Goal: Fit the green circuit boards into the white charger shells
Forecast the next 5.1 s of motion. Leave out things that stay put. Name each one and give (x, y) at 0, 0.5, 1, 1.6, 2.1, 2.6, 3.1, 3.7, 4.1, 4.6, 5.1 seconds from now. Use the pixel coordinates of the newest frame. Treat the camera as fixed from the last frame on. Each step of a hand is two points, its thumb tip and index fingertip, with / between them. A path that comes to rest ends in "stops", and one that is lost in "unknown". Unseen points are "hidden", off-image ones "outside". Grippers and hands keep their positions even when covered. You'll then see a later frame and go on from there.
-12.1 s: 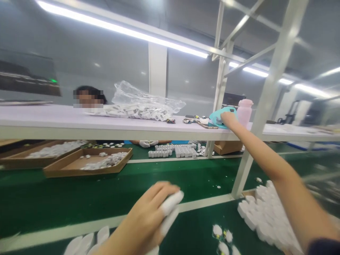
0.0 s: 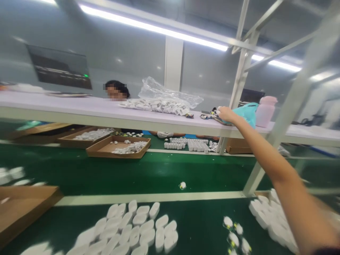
white charger shell with board inside: hidden outside outside outside outside outside (199, 184) (206, 188) stops
green circuit board: (183, 186) (183, 186) (191, 185) (206, 218) (206, 218) (206, 218) (206, 218) (208, 228) (210, 229) outside outside
right hand: (215, 117)/(217, 113) (217, 114)/(214, 109) (187, 181)/(188, 176) (216, 253)/(205, 232) outside outside (200, 182)/(201, 179) (211, 231)/(206, 221) (211, 230)/(203, 227) outside outside

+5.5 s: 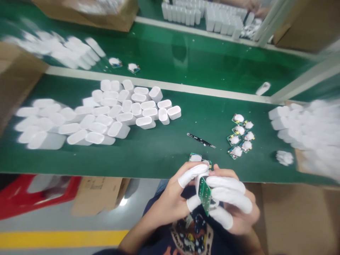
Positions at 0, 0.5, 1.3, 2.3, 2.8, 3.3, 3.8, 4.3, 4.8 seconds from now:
green circuit board: (205, 195) (210, 202) (218, 206) (214, 214) (215, 205) (211, 206) (213, 209) (215, 212) (217, 216)
white charger shell: (200, 186) (201, 190) (212, 197) (212, 208) (213, 200) (209, 201) (211, 203) (213, 207) (215, 209)
left hand: (205, 193)/(209, 167) (206, 199)/(210, 174) (208, 200)/(219, 181) (214, 213)/(223, 193) (212, 204)/(219, 185) (212, 213)/(216, 187) (212, 208)/(221, 190) (209, 206)/(220, 192) (212, 210)/(222, 194)
right hand: (210, 208)/(208, 193) (205, 212)/(213, 199) (204, 210)/(211, 177) (214, 213)/(209, 185) (208, 208)/(206, 176) (221, 212)/(212, 180) (209, 213)/(205, 183) (207, 213)/(203, 182) (212, 214)/(206, 186)

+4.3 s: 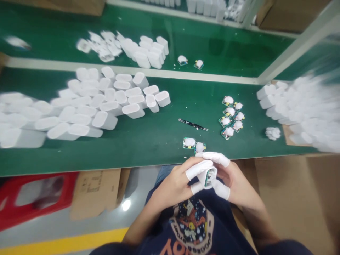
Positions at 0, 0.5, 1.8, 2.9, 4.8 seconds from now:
green circuit board: (210, 177) (211, 178) (182, 154) (195, 156) hidden
white charger shell: (209, 177) (210, 178) (182, 154) (196, 157) hidden
black tweezers: (193, 125) (193, 125) (197, 122) (227, 143) hidden
bunch of white charger shells: (149, 52) (149, 52) (149, 52) (149, 52) (242, 63)
left hand: (206, 179)/(215, 163) (209, 182)/(217, 164) (191, 157)/(189, 149) (206, 160)/(204, 146) (200, 107)/(209, 87)
right hand: (204, 183)/(197, 156) (207, 180)/(200, 159) (206, 128)/(196, 126) (219, 144)/(224, 141) (248, 46)/(250, 40)

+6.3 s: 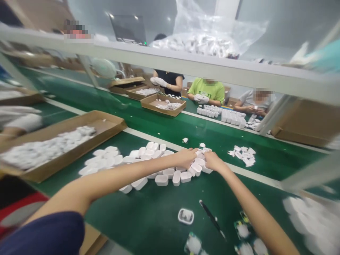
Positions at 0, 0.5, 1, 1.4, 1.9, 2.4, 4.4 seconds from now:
white charger shell: (186, 216) (186, 216) (186, 216) (184, 216) (245, 160) (249, 162) (249, 162)
bunch of white charger shells: (199, 160) (190, 167) (190, 171) (189, 171) (185, 168) stops
green circuit board: (193, 244) (193, 244) (193, 244) (193, 244) (193, 244) (193, 244) outside
left hand: (192, 169)/(199, 159) (180, 177)/(190, 163) (184, 181)/(192, 169) (187, 185)/(192, 182) unknown
right hand: (201, 162)/(203, 157) (186, 171)/(188, 166) (189, 183)/(187, 174) (186, 227)/(184, 230) (238, 159)/(242, 154) (219, 177)/(222, 180) outside

